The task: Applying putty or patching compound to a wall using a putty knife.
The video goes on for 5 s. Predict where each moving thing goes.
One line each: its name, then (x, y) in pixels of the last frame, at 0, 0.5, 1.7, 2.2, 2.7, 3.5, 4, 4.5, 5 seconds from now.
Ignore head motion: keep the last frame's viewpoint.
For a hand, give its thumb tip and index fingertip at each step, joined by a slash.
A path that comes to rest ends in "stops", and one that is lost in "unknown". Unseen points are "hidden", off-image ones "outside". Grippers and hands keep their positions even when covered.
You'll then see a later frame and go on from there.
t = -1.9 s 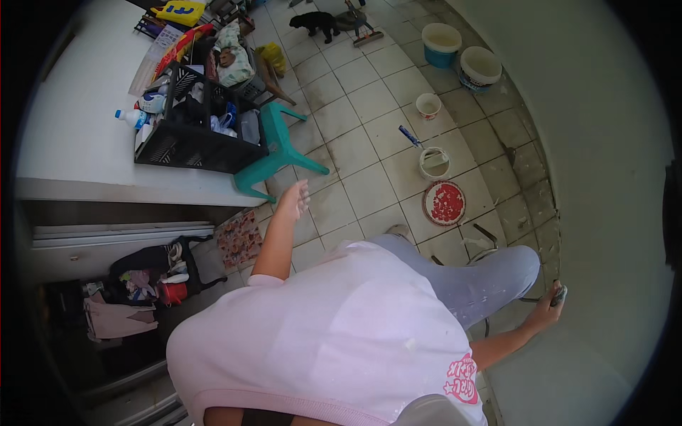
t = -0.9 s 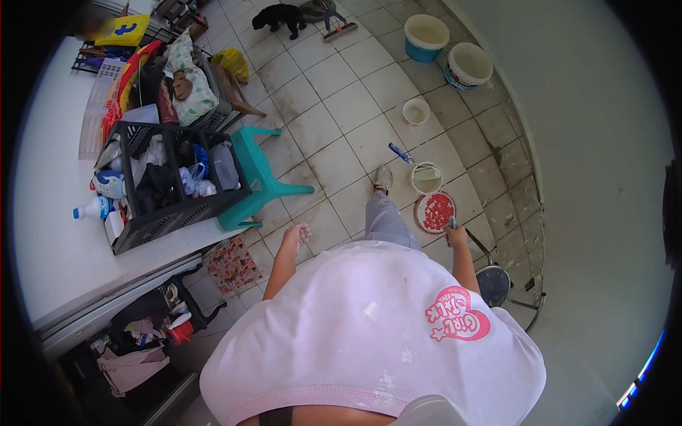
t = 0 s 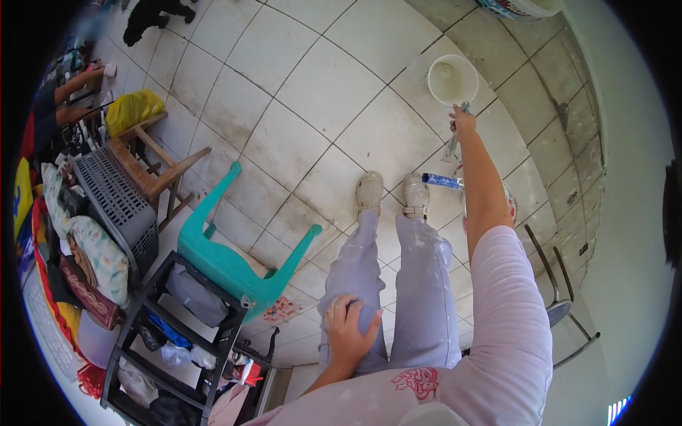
putty knife with dark handle: (457, 130) (476, 155) hidden hidden hidden hidden hidden hidden hidden
right hand: (450, 102)/(451, 111) (472, 126)/(469, 136) unknown

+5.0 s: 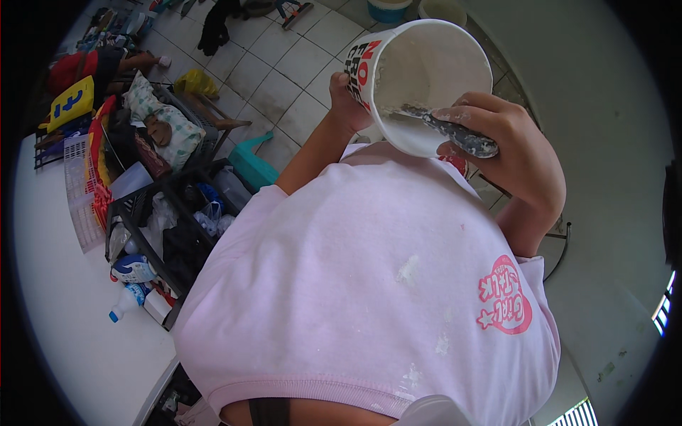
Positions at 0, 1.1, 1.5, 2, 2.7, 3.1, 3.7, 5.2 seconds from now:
putty knife with dark handle: (435, 122) (434, 115) (428, 113) (448, 101) (411, 89) (425, 106) (419, 76) (405, 112)
white paper fried-chicken bucket: (420, 87) (422, 87) (417, 86) (423, 86) (421, 85) (417, 77) (420, 82) (431, 98)
left hand: (339, 74)/(386, 51) (330, 71)/(380, 45) (334, 71)/(381, 47) (329, 69)/(381, 46) (341, 53)/(388, 66) (329, 63)/(388, 46) (342, 67)/(396, 51) (371, 79)/(416, 70)
right hand: (450, 150)/(446, 118) (453, 135)/(440, 107) (449, 130)/(437, 105) (465, 127)/(453, 99) (440, 113)/(413, 86) (462, 135)/(433, 107) (449, 104)/(428, 75) (439, 128)/(419, 115)

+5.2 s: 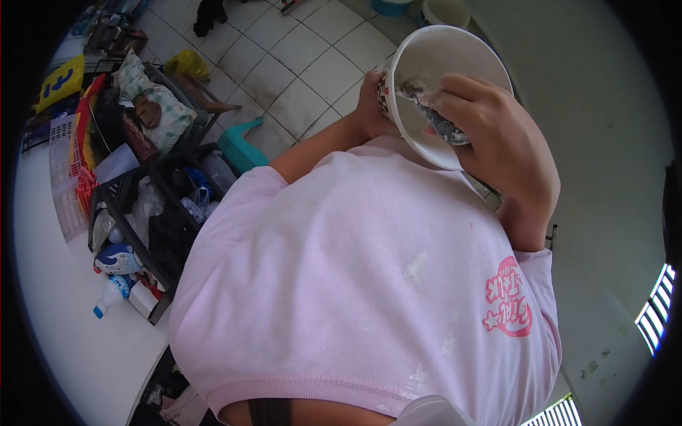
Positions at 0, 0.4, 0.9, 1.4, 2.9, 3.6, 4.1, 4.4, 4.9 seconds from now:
putty knife with dark handle: (428, 109) (451, 101) (472, 100) (483, 133) (479, 92) (525, 175) (526, 287) (518, 342) (515, 378)
white paper fried-chicken bucket: (443, 96) (443, 97) (448, 109) (454, 116) (447, 97) (458, 146) (498, 241) (499, 304) (511, 322)
left hand: (386, 70)/(428, 66) (369, 64)/(427, 66) (391, 71)/(436, 75) (379, 77)/(435, 75) (400, 65)/(443, 56) (428, 91)/(466, 107) (503, 210)/(514, 225) (516, 269)/(520, 285) (521, 297)/(516, 325)
right hand: (460, 128)/(443, 113) (477, 123)/(464, 107) (487, 121)/(476, 98) (492, 154)/(493, 135) (475, 89)/(493, 89) (532, 188)/(537, 187) (514, 299)/(526, 294) (515, 344)/(520, 344) (516, 381)/(518, 384)

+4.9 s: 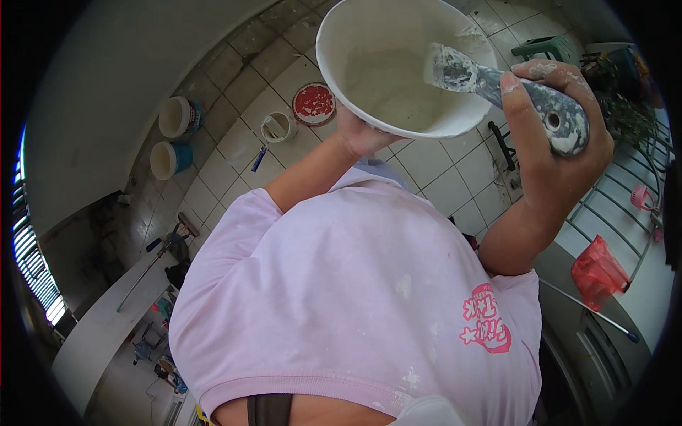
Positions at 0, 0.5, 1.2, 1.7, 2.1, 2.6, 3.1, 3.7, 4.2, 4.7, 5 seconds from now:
putty knife with dark handle: (492, 85) (442, 25) outside (441, 2) outside (515, 8) (552, 47) (555, 44) (514, 21) (403, 38) (302, 114)
white paper fried-chicken bucket: (403, 68) (408, 64) (407, 31) (412, 39) (416, 11) outside (467, 8) (478, 15) (440, 5) (326, 48) (252, 124)
left hand: (343, 62)/(409, 55) (364, 33)/(408, 55) (357, 5)/(400, 17) (358, 6)/(394, 17) outside outside outside outside (378, 17)/(405, 3) (278, 102)/(287, 66) (223, 178)/(222, 143)
right hand: (505, 84)/(523, 72) (447, 25)/(456, 18) outside outside (519, 2)/(512, 1) (553, 35)/(548, 12) (597, 82)/(588, 52) (590, 78)/(586, 55) (550, 24)/(536, 8) (455, 18)/(407, 23) (319, 63)/(309, 70)

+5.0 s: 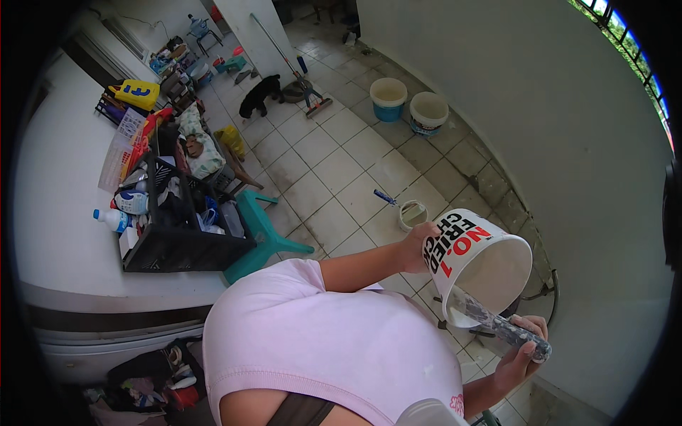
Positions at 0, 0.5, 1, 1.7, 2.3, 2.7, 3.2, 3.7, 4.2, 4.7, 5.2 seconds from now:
putty knife with dark handle: (499, 326) (442, 226) (354, 137) (377, 32) (460, 82) (452, 163) (493, 342) (587, 404) hidden hidden hidden
white paper fried-chicken bucket: (476, 264) (398, 191) (358, 148) (374, 72) (414, 76) (457, 128) (477, 259) (548, 268) (597, 254) (637, 269) hidden
left hand: (435, 230)/(462, 233) (347, 151)/(377, 154) (297, 118)/(324, 111) (323, 57)/(347, 51) (377, 50)/(399, 53) (443, 87)/(462, 105) (497, 216)/(503, 252) (554, 224)/(559, 252) (598, 214)/(601, 244) (639, 238)/(637, 263) unknown
right hand: (529, 349)/(515, 323) (485, 256)/(480, 228) (367, 131)/(383, 120) (381, 7)/(382, 18) (487, 85)/(478, 78) (433, 179)/(448, 180) (479, 354)/(481, 353) (573, 410)/(584, 397) unknown

